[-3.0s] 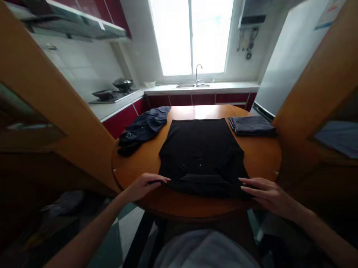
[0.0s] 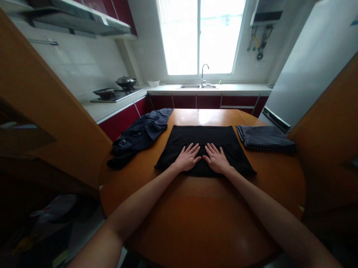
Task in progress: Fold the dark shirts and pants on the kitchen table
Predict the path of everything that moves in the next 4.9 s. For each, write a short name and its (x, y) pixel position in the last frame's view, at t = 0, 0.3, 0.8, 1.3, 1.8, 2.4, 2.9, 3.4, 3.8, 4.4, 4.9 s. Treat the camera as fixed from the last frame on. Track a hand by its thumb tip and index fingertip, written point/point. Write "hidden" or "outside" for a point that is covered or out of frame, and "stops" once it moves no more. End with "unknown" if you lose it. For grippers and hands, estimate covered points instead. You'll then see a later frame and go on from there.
black shirt: (204, 151) (203, 151) (202, 151) (203, 151) (203, 151) (203, 152) (204, 155) (200, 179) stops
left hand: (202, 158)/(202, 147) (179, 149)/(177, 142) (172, 144)/(170, 144) (181, 146)/(181, 138) (177, 171)/(178, 158) (163, 169)/(159, 169) (158, 175)/(156, 174) (144, 201)/(142, 204) (174, 165)/(174, 166) (168, 165)/(168, 165) (203, 182)/(204, 166)
right hand: (204, 155)/(204, 146) (224, 146)/(226, 143) (233, 144)/(233, 144) (227, 143)/(228, 139) (233, 160)/(232, 153) (251, 174)/(251, 176) (256, 177)/(255, 179) (264, 202)/(264, 204) (229, 164)/(226, 163) (236, 161)/(236, 163) (209, 178)/(209, 163)

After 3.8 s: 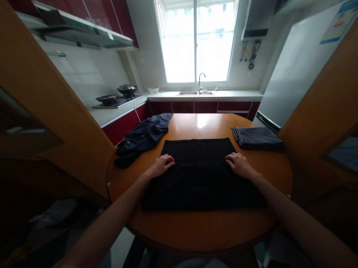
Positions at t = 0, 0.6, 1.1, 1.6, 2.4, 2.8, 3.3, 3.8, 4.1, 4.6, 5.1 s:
black shirt: (201, 174) (201, 172) (201, 172) (202, 171) (203, 174) (204, 174) (203, 173) (205, 179) (206, 175) (201, 167) (201, 165)
left hand: (176, 163)/(176, 164) (170, 162)/(170, 163) (203, 176)/(203, 163) (168, 175)/(166, 163) (149, 207)/(147, 206) (149, 204)/(148, 207) (149, 205)/(164, 194) (148, 209)/(156, 205) (151, 172)/(152, 172) (169, 152)/(167, 154) (168, 150)/(164, 148)
right hand: (226, 160)/(223, 160) (232, 158)/(232, 160) (207, 173)/(208, 161) (232, 165)/(234, 156) (253, 197)/(255, 194) (257, 199)/(259, 203) (255, 200)/(242, 193) (268, 197)/(257, 193) (257, 159)/(255, 158) (225, 147)/(226, 147) (226, 145)/(227, 145)

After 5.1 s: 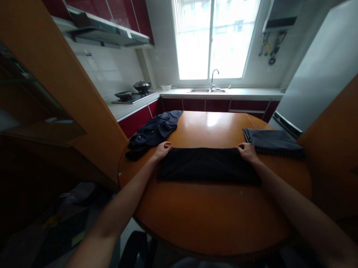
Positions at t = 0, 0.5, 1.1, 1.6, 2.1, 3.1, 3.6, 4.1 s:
left hand: (175, 147)/(172, 145) (176, 149)/(175, 142) (187, 153)/(186, 146) (162, 160)/(160, 160) (158, 174)/(157, 174) (199, 155)/(198, 148) (177, 151)/(175, 150) (176, 152)/(176, 149)
right hand: (236, 147)/(237, 147) (236, 149)/(238, 143) (223, 155)/(224, 147) (251, 164)/(252, 163) (262, 179)/(262, 181) (216, 155)/(217, 148) (234, 152)/(233, 151) (237, 153)/(239, 151)

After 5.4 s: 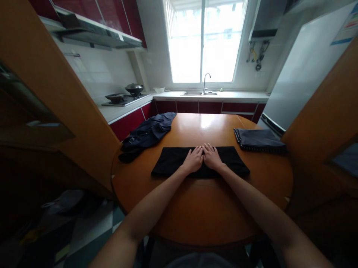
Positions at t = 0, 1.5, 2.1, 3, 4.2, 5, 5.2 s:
black shirt: (200, 162) (200, 162) (195, 158) (182, 159) (177, 162) stops
left hand: (202, 155)/(203, 147) (207, 158)/(206, 149) (202, 150)/(200, 145) (172, 151)/(171, 143) (161, 150)/(165, 142) unknown
right hand: (204, 153)/(202, 145) (234, 156)/(236, 156) (216, 133)/(219, 133) (196, 137)/(194, 139) (189, 144)/(190, 146) (199, 141)/(199, 141) (198, 156)/(196, 148)

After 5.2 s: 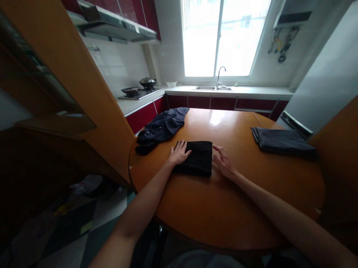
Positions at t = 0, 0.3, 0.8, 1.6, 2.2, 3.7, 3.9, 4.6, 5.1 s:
right hand: (215, 154)/(213, 145) (206, 172)/(201, 155) (207, 169)/(199, 156) (210, 171)/(202, 161) (210, 180)/(201, 168) (202, 171)/(195, 160) (208, 175)/(201, 162) (207, 161)/(211, 151) (210, 146)/(210, 141)

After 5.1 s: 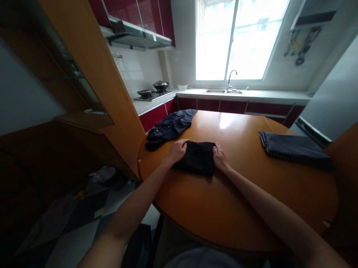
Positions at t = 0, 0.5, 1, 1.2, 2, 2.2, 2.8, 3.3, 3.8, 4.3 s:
black shirt: (196, 158) (195, 159) (195, 157) (192, 156) (204, 147) (217, 148) (294, 139) (291, 141) (289, 140) (287, 139)
left hand: (187, 144)/(190, 141) (188, 147)/(186, 141) (185, 151)/(179, 154) (187, 152)/(181, 154) (195, 140)/(192, 137) (206, 142)/(204, 139) (272, 134)/(273, 122) (273, 134)/(267, 126) (276, 140)/(272, 133) (291, 154)/(296, 148)
right hand: (214, 147)/(214, 143) (212, 145)/(213, 141) (209, 151)/(214, 154) (209, 146)/(212, 152) (221, 140)/(217, 142) (234, 142)/(231, 143) (314, 133)/(314, 130) (299, 134)/(299, 136) (304, 141)/(311, 138) (293, 139)/(297, 133)

